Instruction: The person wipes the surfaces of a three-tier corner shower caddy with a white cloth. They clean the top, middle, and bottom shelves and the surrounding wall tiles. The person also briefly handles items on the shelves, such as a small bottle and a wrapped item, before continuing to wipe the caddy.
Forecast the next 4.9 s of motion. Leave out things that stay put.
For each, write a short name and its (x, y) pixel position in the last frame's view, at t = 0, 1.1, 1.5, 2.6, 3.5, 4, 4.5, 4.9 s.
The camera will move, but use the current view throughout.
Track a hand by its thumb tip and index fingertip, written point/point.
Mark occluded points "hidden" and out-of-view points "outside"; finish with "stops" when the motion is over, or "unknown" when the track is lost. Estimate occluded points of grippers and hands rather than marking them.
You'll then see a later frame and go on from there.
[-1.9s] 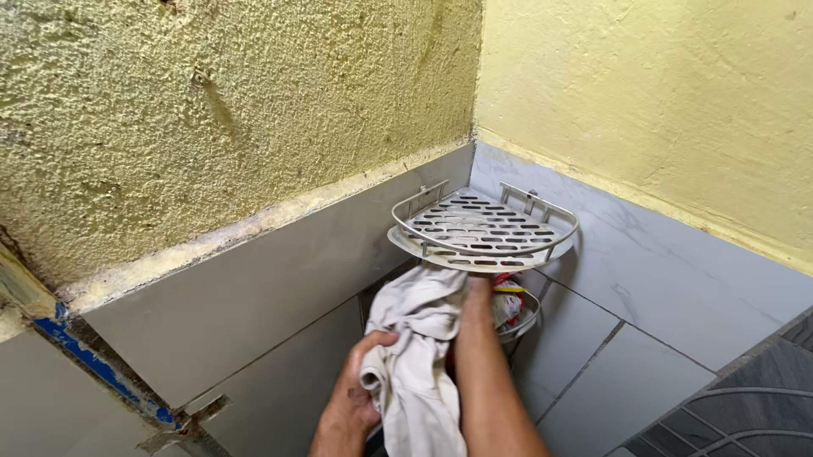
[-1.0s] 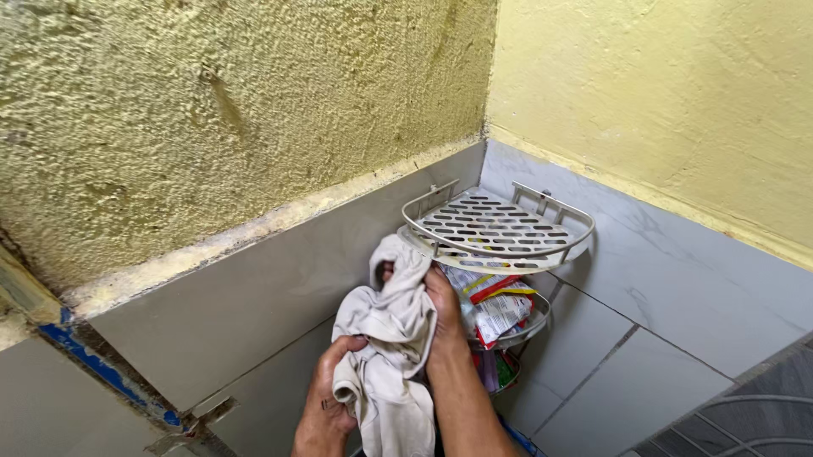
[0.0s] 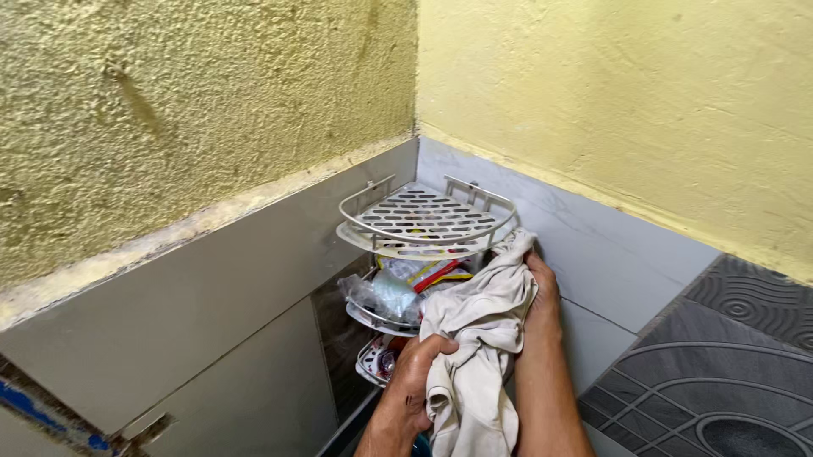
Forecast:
white cloth: (478, 340) (476, 345) (472, 348) (488, 341) (393, 353) (410, 338) (410, 349) (430, 296)
left hand: (449, 343)/(464, 333) (457, 343)/(464, 333) (456, 344)/(467, 335) (469, 351)/(485, 340) (368, 319)/(381, 312) (389, 327)/(402, 309) (388, 328)/(404, 314) (400, 320)/(416, 302)
right hand: (522, 246)/(498, 242) (508, 233)/(492, 241) (503, 241)/(488, 247) (530, 237)/(522, 240) (347, 217)/(345, 197) (368, 235)/(377, 226) (350, 207)/(342, 197) (430, 147)/(435, 145)

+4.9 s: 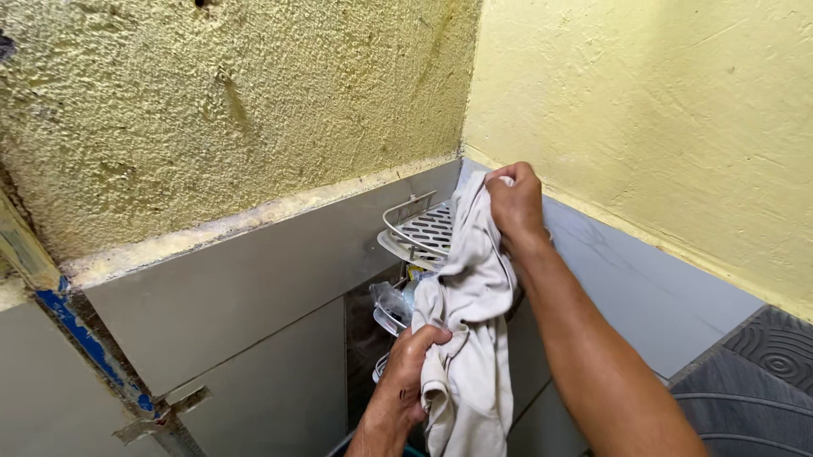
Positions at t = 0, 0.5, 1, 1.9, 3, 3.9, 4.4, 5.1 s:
white cloth: (473, 317) (454, 347) (512, 314) (521, 329) (474, 365) (520, 368) (533, 363) (569, 419)
left hand: (444, 335)/(459, 320) (434, 328)/(444, 317) (487, 336)/(497, 318) (509, 343)/(518, 322) (455, 335)/(461, 329) (499, 343)/(507, 327) (512, 369)/(520, 353) (560, 372)/(569, 362)
right hand: (486, 178)/(491, 176) (414, 218)/(411, 212) (549, 171)/(545, 156) (516, 231)/(508, 213) (475, 269)/(470, 248) (566, 259)/(578, 248) (589, 343)/(598, 322) (570, 415)/(581, 369)

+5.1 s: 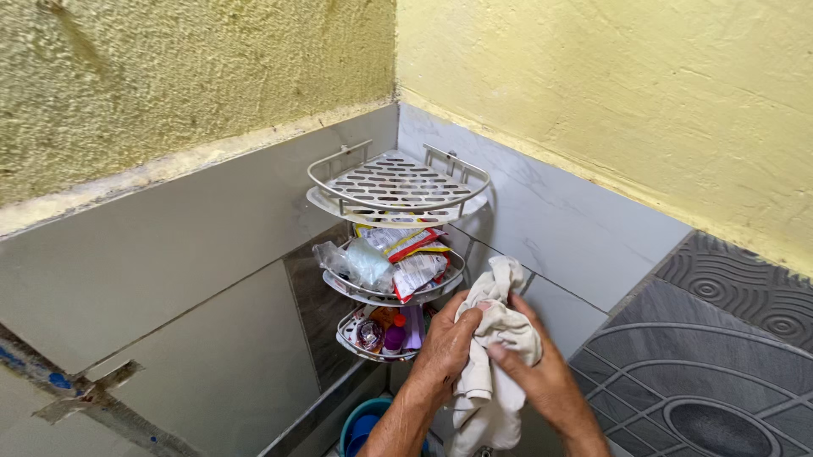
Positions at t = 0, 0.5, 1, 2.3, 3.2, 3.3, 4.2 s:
white cloth: (493, 349) (477, 302) (411, 333) (487, 364) (449, 350) (441, 345) (406, 346)
pale blue soap bar in clear plastic wrap: (363, 264) (363, 264) (363, 264) (363, 261) (379, 274) (386, 280) (394, 270)
left hand: (480, 306)/(492, 296) (430, 294)/(436, 281) (389, 291)/(404, 289) (372, 265)/(341, 252) (374, 297)/(368, 239) (376, 310)/(380, 247) (382, 256)/(400, 251)
right hand: (493, 345)/(507, 301) (536, 240)/(552, 222) (429, 289)/(434, 293) (501, 329)/(509, 307) (460, 317)/(470, 293) (455, 306)/(467, 277) (417, 287)/(425, 267)

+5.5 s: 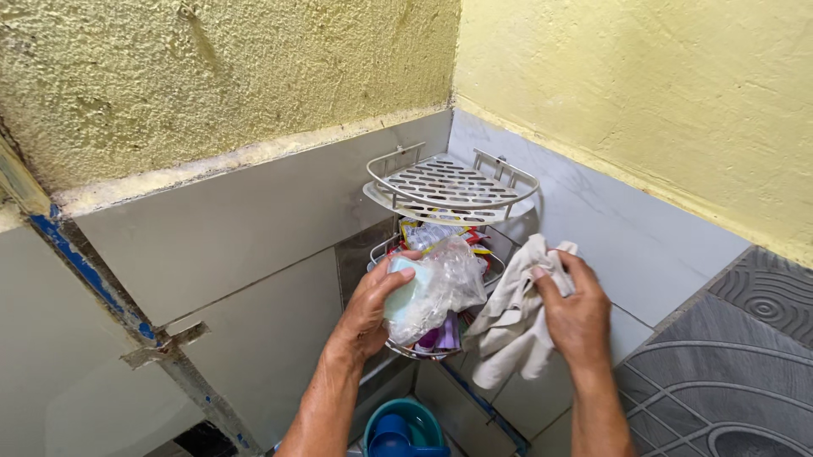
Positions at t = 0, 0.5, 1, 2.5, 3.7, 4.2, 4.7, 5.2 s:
white cloth: (521, 311) (476, 379) (484, 389) (482, 337) (541, 310) (477, 356) (497, 356) (509, 344)
pale blue soap bar in clear plastic wrap: (422, 289) (447, 272) (453, 281) (447, 267) (440, 224) (456, 255) (481, 254) (506, 248)
left hand: (408, 273)/(421, 258) (447, 279)/(451, 248) (439, 290)/(454, 264) (460, 279)/(446, 256) (451, 256)/(445, 213) (476, 264)/(471, 235) (493, 273)/(491, 241) (504, 272)/(494, 229)
right hand: (537, 273)/(551, 255) (474, 330)/(487, 254) (491, 315)/(492, 277) (483, 277)/(499, 228) (544, 262)/(547, 228) (493, 303)/(489, 264) (493, 299)/(498, 260) (525, 277)/(524, 248)

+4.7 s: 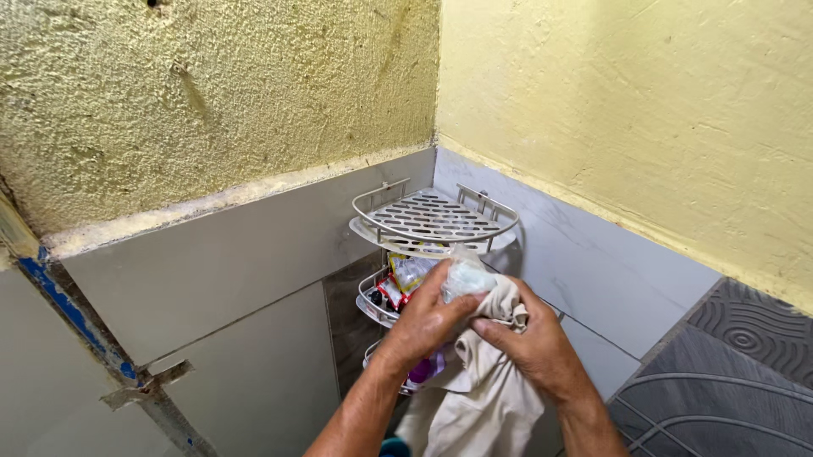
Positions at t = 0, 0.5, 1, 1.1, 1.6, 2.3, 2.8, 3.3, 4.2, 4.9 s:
white cloth: (485, 381) (497, 368) (495, 354) (510, 347) (540, 325) (513, 303) (507, 300) (497, 304) (506, 358) (481, 387)
pale blue soap bar in clear plastic wrap: (466, 279) (489, 274) (472, 247) (448, 217) (440, 185) (440, 181) (436, 181) (431, 191) stops
left hand: (478, 298)/(476, 267) (488, 297)/(477, 255) (472, 257)/(458, 227) (448, 223)/(435, 201) (431, 180)/(408, 173) (422, 196)/(426, 186) (419, 197)/(418, 187) (410, 205)/(404, 205) (474, 397)/(470, 365) (384, 304)/(372, 294)
right hand: (480, 323)/(484, 285) (508, 301)/(508, 272) (506, 290)/(509, 262) (517, 288)/(519, 260) (530, 259)/(539, 228) (489, 247)/(486, 208) (484, 249)/(484, 204) (472, 270)/(471, 228) (510, 308)/(525, 286) (485, 330)/(498, 296)

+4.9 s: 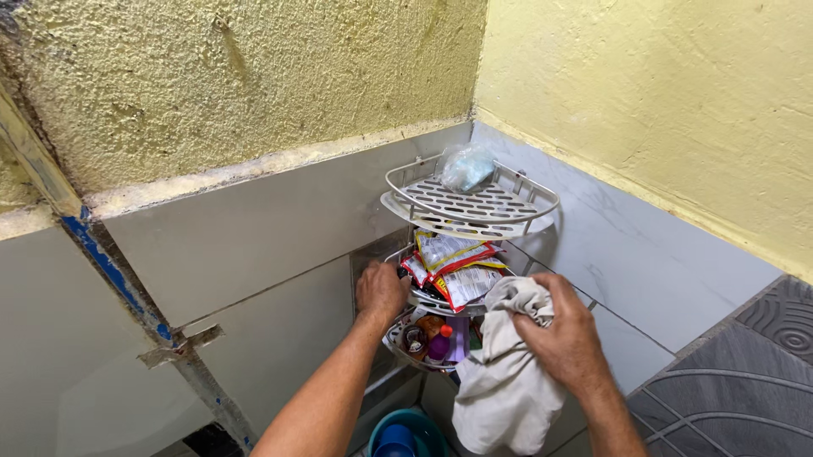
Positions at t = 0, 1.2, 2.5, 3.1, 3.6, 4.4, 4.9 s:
white cloth: (508, 371) (489, 380) (497, 366) (479, 370) (459, 383) (462, 354) (478, 370)
small glass bottle with black cap: (403, 274) (465, 301) (464, 299) (447, 288) (436, 291) (445, 275) (470, 308)
left hand: (408, 281)/(396, 270) (468, 314)/(468, 286) (453, 291)/(466, 305) (425, 278)/(452, 285) (415, 270)/(451, 293) (436, 266)/(457, 277) (467, 309)/(468, 309)
right hand: (516, 314)/(532, 281) (493, 289)/(489, 285) (510, 297)/(525, 272) (508, 307)/(513, 272) (478, 338)/(470, 302) (465, 313)/(464, 280) (488, 314)/(476, 285)

